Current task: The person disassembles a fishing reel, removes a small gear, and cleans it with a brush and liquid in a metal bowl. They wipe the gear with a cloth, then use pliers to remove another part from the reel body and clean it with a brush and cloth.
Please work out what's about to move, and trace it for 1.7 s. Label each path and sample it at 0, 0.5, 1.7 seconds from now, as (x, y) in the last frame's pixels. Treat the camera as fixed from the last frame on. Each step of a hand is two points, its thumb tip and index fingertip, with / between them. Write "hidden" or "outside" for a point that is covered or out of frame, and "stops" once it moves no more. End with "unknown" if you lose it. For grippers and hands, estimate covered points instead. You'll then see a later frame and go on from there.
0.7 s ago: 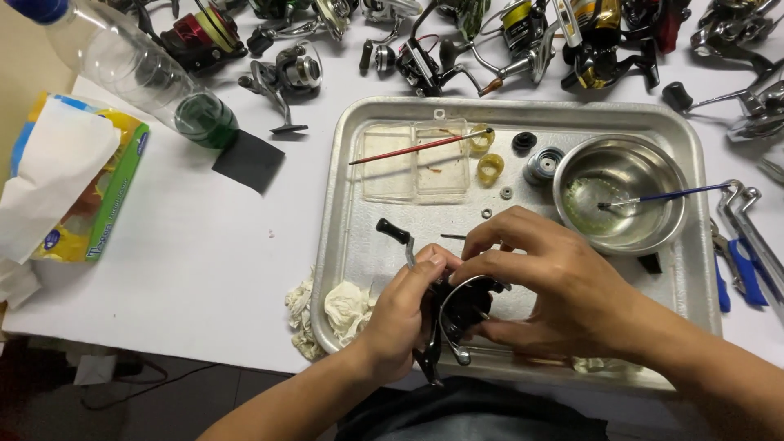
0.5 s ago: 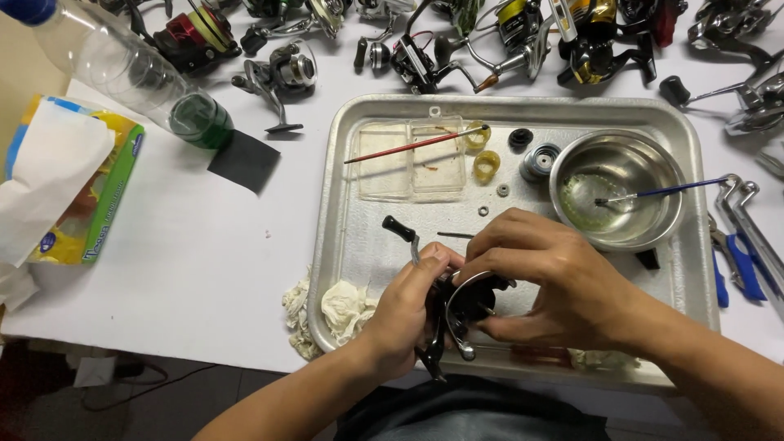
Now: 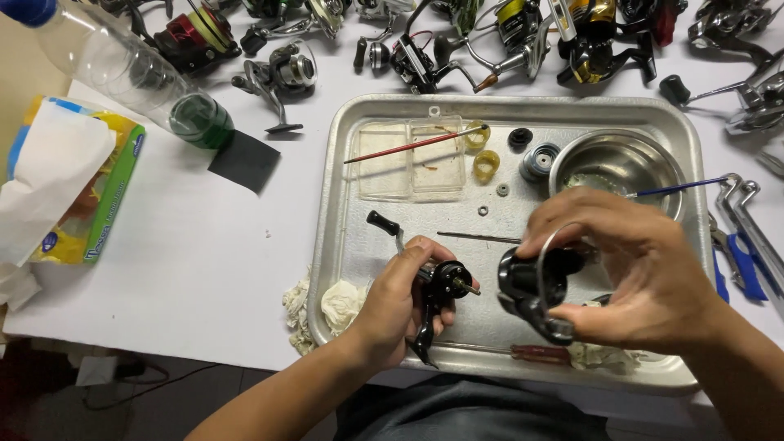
black fishing reel body with crank handle: (435, 289) (396, 272) (421, 275)
black reel rotor with silver bail wire: (538, 283) (595, 260) (572, 254)
left hand: (428, 241)/(446, 261) (402, 227)/(405, 242) (444, 256)/(428, 249)
right hand: (539, 314)/(531, 259) (597, 292)/(585, 213) (607, 242)/(536, 233)

